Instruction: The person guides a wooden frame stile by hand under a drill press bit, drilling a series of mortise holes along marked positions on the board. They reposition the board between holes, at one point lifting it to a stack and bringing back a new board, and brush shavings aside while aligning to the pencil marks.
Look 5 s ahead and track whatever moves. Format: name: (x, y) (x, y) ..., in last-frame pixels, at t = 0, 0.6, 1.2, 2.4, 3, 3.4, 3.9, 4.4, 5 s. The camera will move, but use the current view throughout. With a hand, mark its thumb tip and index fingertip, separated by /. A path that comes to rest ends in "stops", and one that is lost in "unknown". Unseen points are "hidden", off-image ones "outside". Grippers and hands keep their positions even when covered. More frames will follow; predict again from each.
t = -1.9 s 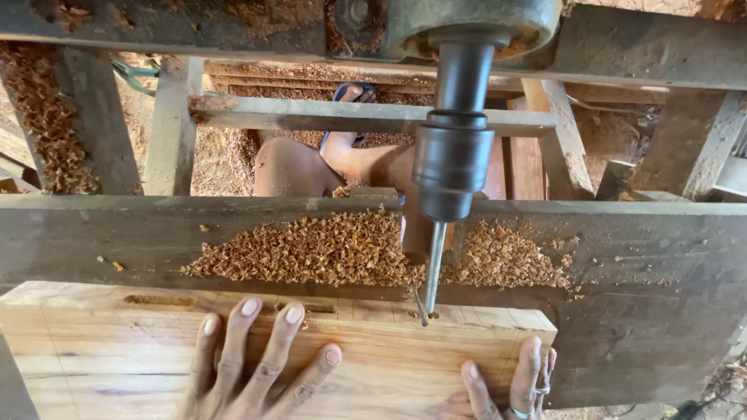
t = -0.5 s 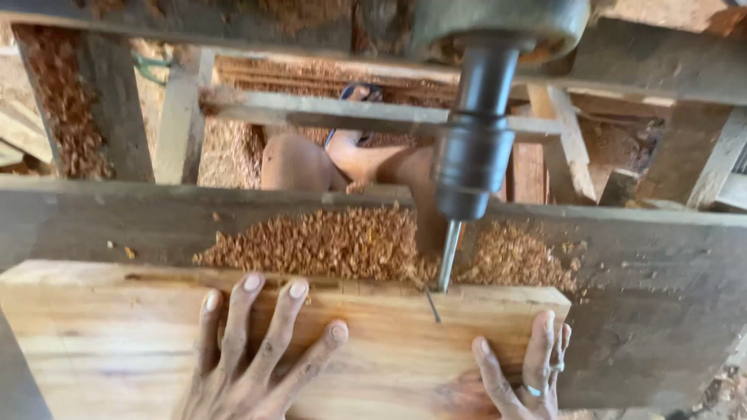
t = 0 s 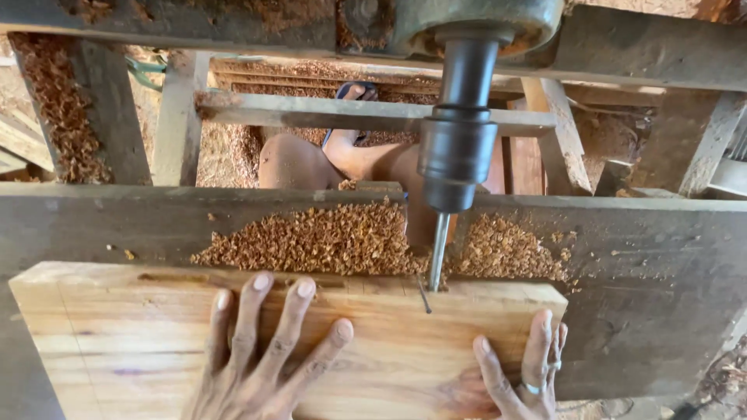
light wooden board with mortise slots: (292, 348) (287, 366) (284, 362) (297, 361) (285, 361) (280, 358) (282, 352) (286, 352) (274, 368)
left hand: (334, 388)/(345, 324) (322, 395)/(329, 339) (318, 390)/(324, 336) (311, 400)/(325, 341) (297, 381)/(323, 335) (323, 385)/(327, 329) (328, 379)/(328, 324) (333, 398)/(330, 324) (307, 379)/(317, 338)
right hand: (450, 416)/(481, 344) (443, 414)/(463, 356) (444, 394)/(457, 351) (434, 401)/(458, 348) (433, 393)/(454, 347) (445, 396)/(457, 344) (447, 386)/(461, 338) (438, 405)/(463, 336) (440, 395)/(453, 354)

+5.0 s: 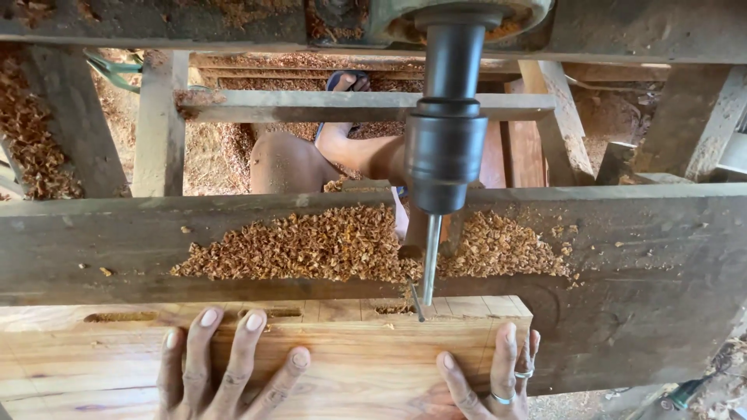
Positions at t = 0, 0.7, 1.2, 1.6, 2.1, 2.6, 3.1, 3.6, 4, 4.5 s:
left hand: (292, 385)/(300, 343) (296, 389)/(295, 342) (301, 393)/(297, 342) (301, 397)/(294, 345) (298, 393)/(294, 346) (297, 393)/(293, 339) (292, 387)/(296, 338) (288, 389)/(298, 345) (286, 381)/(298, 341) (302, 404)/(300, 345)
right hand: (432, 397)/(444, 356) (428, 395)/(439, 351) (416, 401)/(439, 353) (415, 401)/(437, 352) (414, 395)/(438, 352) (410, 395)/(435, 347) (414, 391)/(444, 349) (417, 402)/(438, 358) (434, 383)/(441, 355) (418, 407)/(442, 358)

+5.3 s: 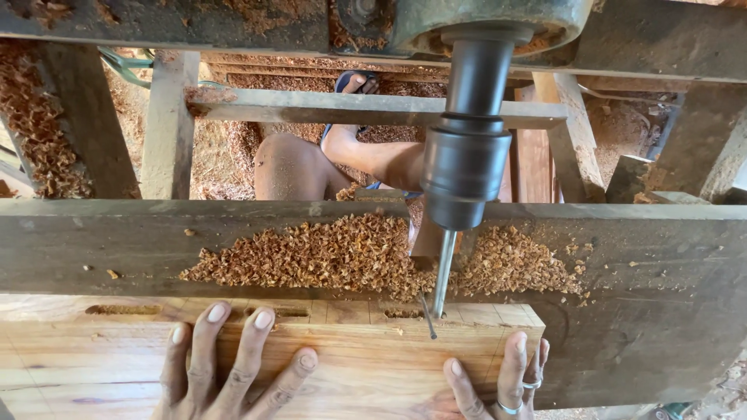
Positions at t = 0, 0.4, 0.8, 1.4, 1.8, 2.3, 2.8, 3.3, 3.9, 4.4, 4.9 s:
left hand: (303, 399)/(308, 345) (308, 404)/(308, 342) (298, 380)/(315, 342) (302, 391)/(310, 341) (302, 390)/(312, 341) (308, 401)/(313, 343) (303, 389)/(312, 337) (279, 383)/(311, 337) (294, 396)/(305, 347) (301, 403)/(301, 343) (308, 413)/(308, 351)
right hand: (428, 404)/(451, 362) (424, 400)/(452, 357) (434, 405)/(456, 362) (432, 402)/(453, 359) (433, 407)/(455, 358) (432, 405)/(453, 358) (436, 396)/(454, 352) (427, 413)/(461, 351) (430, 411)/(448, 363) outside/(447, 358) (429, 419)/(457, 363)

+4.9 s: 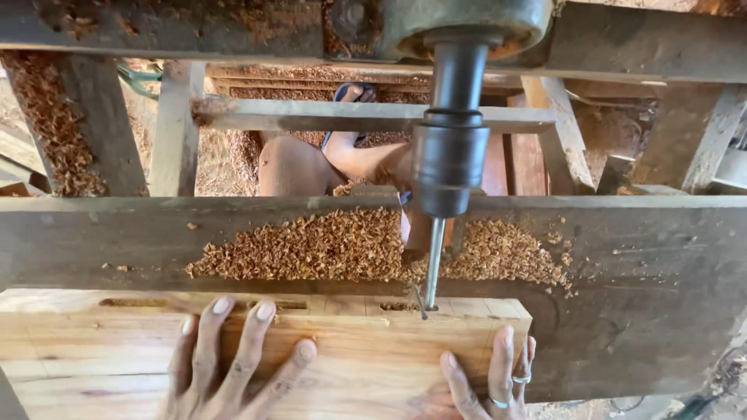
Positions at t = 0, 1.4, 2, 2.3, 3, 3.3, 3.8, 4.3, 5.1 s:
left hand: (308, 405)/(308, 342) (308, 406)/(312, 345) (298, 393)/(310, 341) (307, 406)/(310, 340) (310, 410)/(312, 343) (317, 419)/(311, 342) (305, 397)/(317, 347) stops
right hand: (425, 413)/(452, 357) (438, 407)/(451, 365) (434, 409)/(451, 360) (431, 408)/(450, 358) (445, 398)/(456, 361) outside/(458, 357) (452, 388)/(456, 369) (451, 386)/(458, 366) (424, 411)/(466, 368)

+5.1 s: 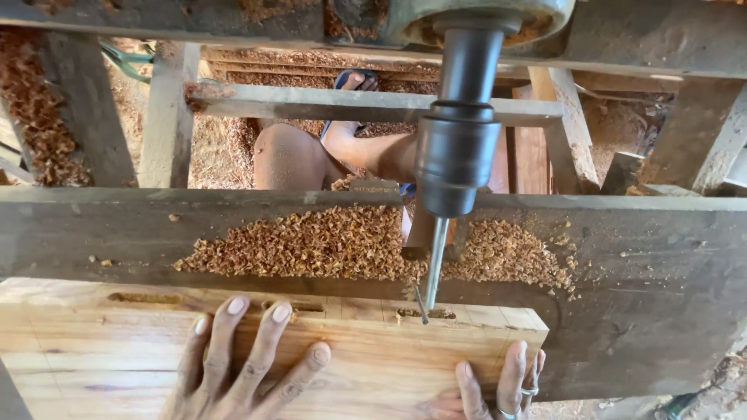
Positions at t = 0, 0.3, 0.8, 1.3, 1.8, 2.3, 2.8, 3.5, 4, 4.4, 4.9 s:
light wooden board with mortise slots: (275, 367) (274, 365) (276, 360) (275, 361) (274, 351) (277, 360) (277, 356) (269, 360) (318, 353) (279, 356) (296, 358)
left hand: (307, 395)/(321, 344) (311, 398)/(320, 340) (312, 393)/(323, 336) (315, 404)/(319, 339) outside/(319, 331) (312, 398)/(324, 342) (304, 380)/(322, 329) (282, 366)/(308, 332) (338, 387)/(343, 328) (337, 412)/(326, 334) (326, 384)/(340, 328)
right hand: (424, 406)/(468, 365) (448, 392)/(463, 358) (452, 395)/(467, 354) (458, 387)/(466, 352) (441, 402)/(469, 347) (447, 409)/(471, 352) (444, 413)/(492, 337) (431, 404)/(474, 336) (459, 385)/(483, 341) (448, 413)/(470, 335) (454, 405)/(478, 337)

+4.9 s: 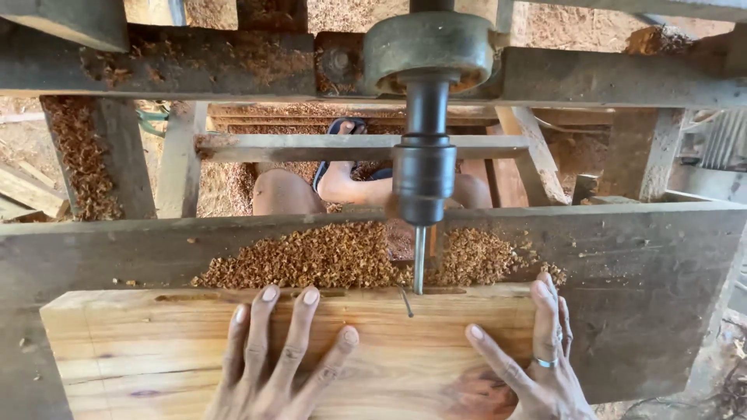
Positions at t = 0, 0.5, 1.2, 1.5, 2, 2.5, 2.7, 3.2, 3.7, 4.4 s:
light wooden board with mortise slots: (309, 359) (286, 351) (289, 352) (327, 361) (299, 358) (290, 372) (284, 375) outside outside hidden
left hand: (337, 385)/(349, 329) (343, 408)/(334, 325) (342, 413)/(332, 325) (344, 376)/(370, 329) (357, 412)/(341, 330) outside/(339, 338) outside/(336, 346) outside outside outside
right hand: (456, 404)/(473, 333) (440, 408)/(459, 333) (437, 416)/(460, 334) (465, 416)/(493, 331) (441, 419)/(465, 336) outside/(464, 335) outside/(461, 337) outside outside (670, 360)/(684, 346)

